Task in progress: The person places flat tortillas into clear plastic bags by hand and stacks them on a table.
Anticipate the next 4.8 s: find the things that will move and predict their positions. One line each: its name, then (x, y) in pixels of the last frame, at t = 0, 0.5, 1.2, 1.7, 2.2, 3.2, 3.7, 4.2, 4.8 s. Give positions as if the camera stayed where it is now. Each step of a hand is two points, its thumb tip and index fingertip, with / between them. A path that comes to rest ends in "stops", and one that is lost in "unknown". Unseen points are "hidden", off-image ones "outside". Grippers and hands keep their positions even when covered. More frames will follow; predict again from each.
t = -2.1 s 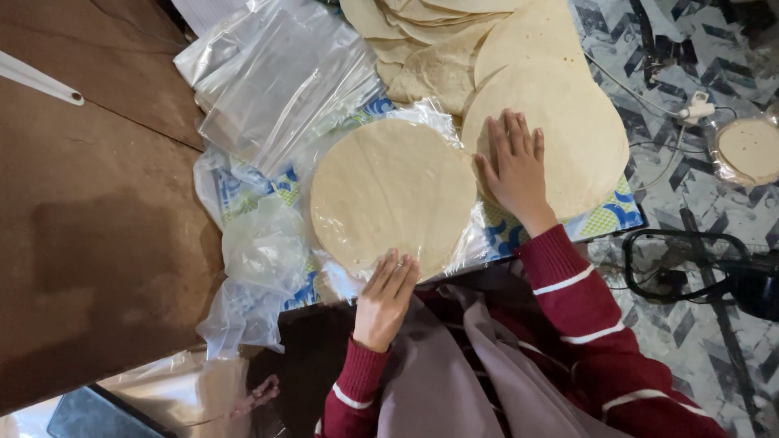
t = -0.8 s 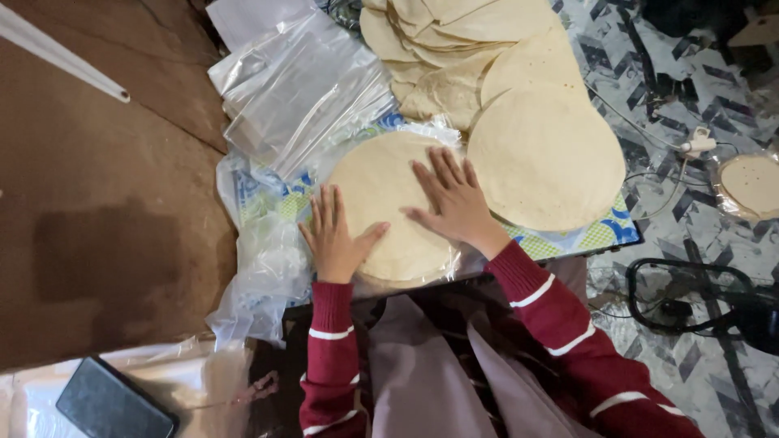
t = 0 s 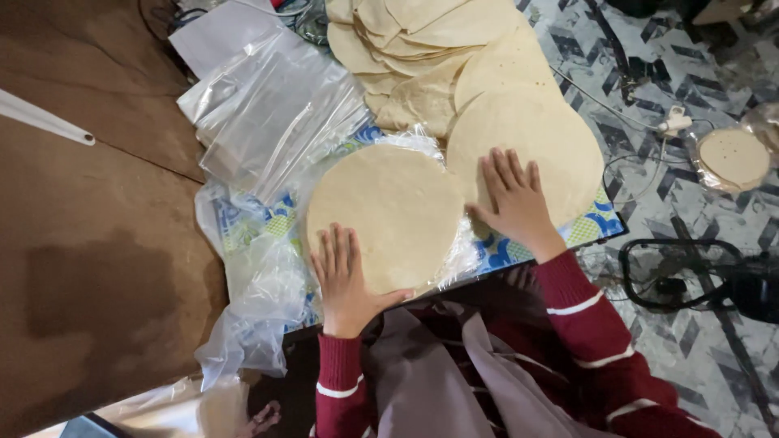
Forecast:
plain round tortilla: (523, 158) (523, 158) (517, 151) (553, 164) (539, 173) (537, 178) (533, 175) (509, 250) (421, 251)
left hand: (410, 290)/(346, 228) (408, 292)/(348, 227) (405, 288)/(346, 226) (404, 288)/(347, 225) (406, 289)/(349, 225) (404, 290)/(346, 226) (404, 291)/(346, 228) (431, 297)/(383, 231) (319, 251)/(337, 232)
right hand: (472, 208)/(480, 160) (537, 167)/(549, 152) (574, 126)/(589, 121) (623, 149)/(639, 145) (609, 162)/(609, 147) (598, 145)/(599, 142) (564, 164)/(580, 139) (562, 282)/(551, 287) (477, 163)/(469, 152)

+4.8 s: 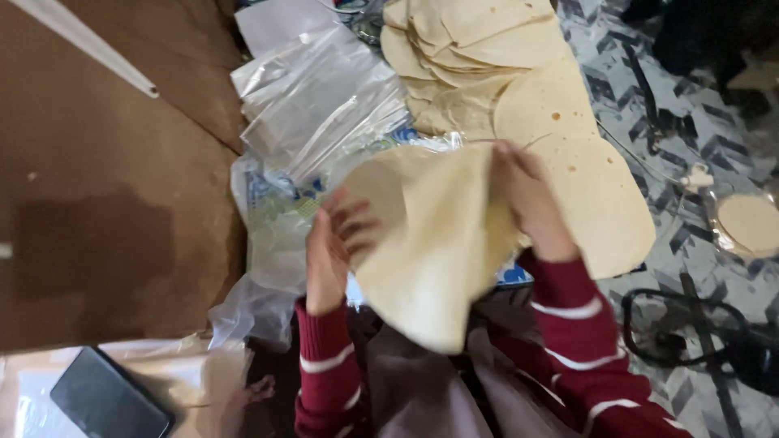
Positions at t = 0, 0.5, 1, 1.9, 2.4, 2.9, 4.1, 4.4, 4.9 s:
plain round tortilla: (432, 243) (403, 211) (399, 204) (402, 213) stops
clear plastic sheet: hidden hidden hidden (311, 104) (311, 104) (311, 101) (355, 136) (385, 152) (419, 186)
clear plastic sheet: hidden hidden hidden hidden hidden hidden (349, 137) (381, 151) (422, 179)
left hand: (338, 224)/(356, 210) (345, 213)/(334, 199) (350, 232)/(323, 211) (361, 184)/(352, 174) (289, 134)/(272, 122) (294, 145)/(288, 136) (390, 175)/(364, 128) (326, 148)/(331, 136) (429, 174)/(413, 147)
right hand: (500, 167)/(493, 156) (459, 177)/(445, 154) (446, 194)/(454, 152) (405, 224)/(408, 184) (405, 225)/(409, 186) (402, 225)/(406, 187) (384, 131)/(390, 148) (449, 97)/(439, 117) (441, 150)/(449, 162)

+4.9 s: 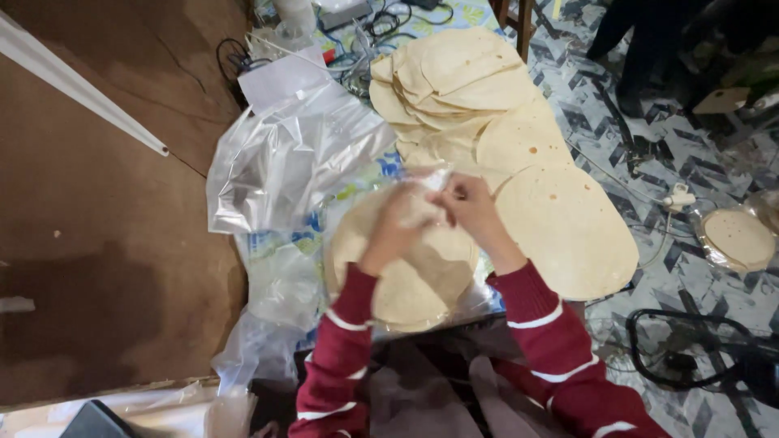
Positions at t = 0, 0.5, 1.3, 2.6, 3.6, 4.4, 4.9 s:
clear plastic sheet: (420, 225) (508, 228) (403, 247) (407, 255) (412, 247) stops
clear plastic sheet: (414, 223) (326, 221) (217, 169) stops
left hand: (429, 213)/(413, 188) (271, 178)/(272, 171) (405, 239)/(409, 203) (345, 248)/(345, 258) (349, 301)/(353, 304) (422, 236)/(396, 203) (439, 255)/(396, 205)
right hand: (439, 190)/(447, 200) (587, 173)/(570, 188) (446, 241)/(405, 247) (471, 243)/(480, 207) (488, 262)/(492, 227) (444, 248)/(445, 215) (553, 174)/(564, 153)

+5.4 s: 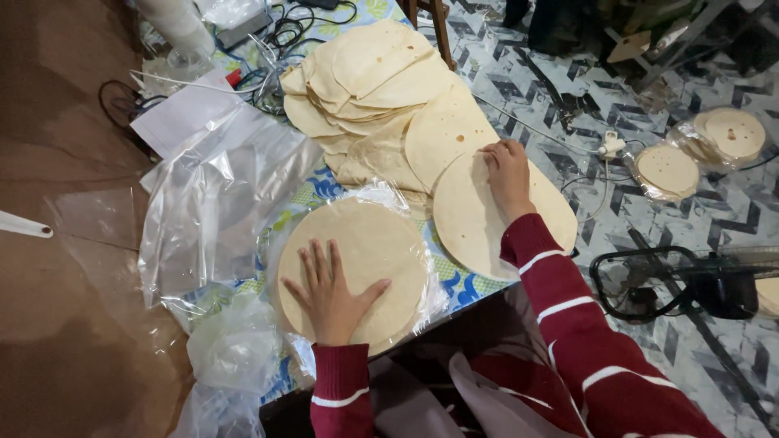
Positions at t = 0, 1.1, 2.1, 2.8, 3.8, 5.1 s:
left hand: (388, 285)/(329, 239) (384, 281)/(328, 240) (384, 280)/(328, 241) (380, 276)/(331, 240) (375, 277)/(336, 241) (369, 279)/(345, 260)
right hand: (487, 155)/(487, 150) (487, 156)/(486, 151) (510, 152)/(513, 153) (506, 154)/(503, 144) (526, 162)/(527, 159) (522, 253)/(516, 242)

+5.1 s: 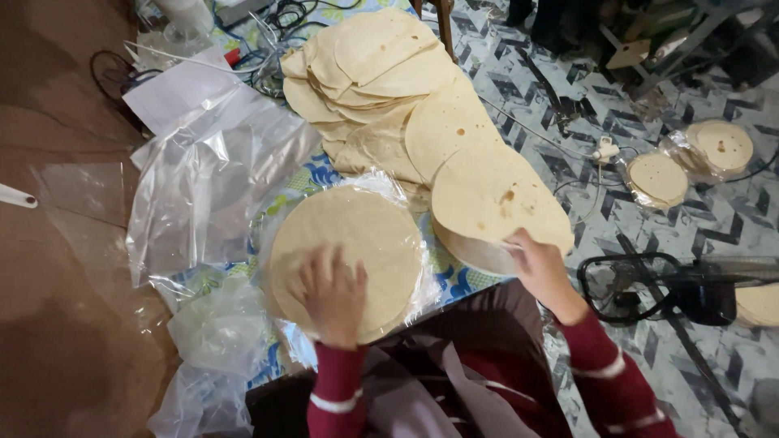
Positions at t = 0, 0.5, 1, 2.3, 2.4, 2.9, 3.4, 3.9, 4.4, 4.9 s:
tortilla with small brown spots: (497, 213) (473, 270) (486, 275) (475, 274) (473, 273) (479, 267) (479, 294) (452, 382) (387, 401) (295, 303)
tortilla with a brown spot: hidden hidden hidden hidden hidden hidden (524, 265) (674, 291) (476, 204) (476, 204)
left hand: (365, 272)/(342, 252) (467, 280)/(453, 257) (454, 292)/(477, 291) (465, 324)/(455, 324) (460, 324)/(454, 323) (467, 315)/(464, 310) (418, 313)/(436, 293) (331, 414)/(356, 375) outside (239, 366)/(236, 367)
right hand: (516, 251)/(510, 240) (493, 300)/(485, 298) (470, 304)/(464, 300) (464, 323)/(460, 285) (467, 316)/(461, 281) (475, 305)/(473, 305) (560, 258)/(547, 251) (695, 112)/(688, 102) (447, 343)/(412, 272) (432, 227)/(407, 223)

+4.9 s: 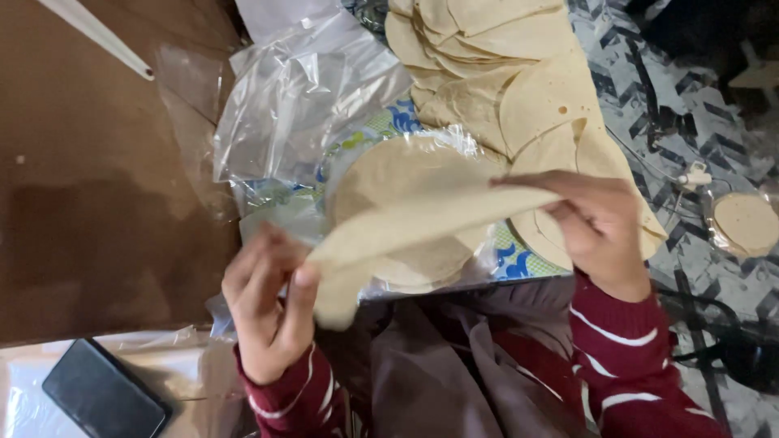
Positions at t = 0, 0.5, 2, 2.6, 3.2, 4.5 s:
tortilla with small brown spots: (414, 225) (411, 215) (403, 210) stops
clear plastic sheet: (195, 122) (195, 122) (195, 122) (300, 172) (400, 220) (419, 227)
left hand: (316, 274)/(312, 274) (366, 272)/(367, 266) (404, 236)/(369, 202) (406, 236)/(376, 206) (328, 218)/(328, 199) (364, 282)/(343, 259)
right hand: (533, 200)/(507, 189) (477, 255)/(452, 247) (386, 192)/(381, 160) (333, 149)/(338, 145) (467, 209)/(454, 203) (502, 269)/(498, 265)

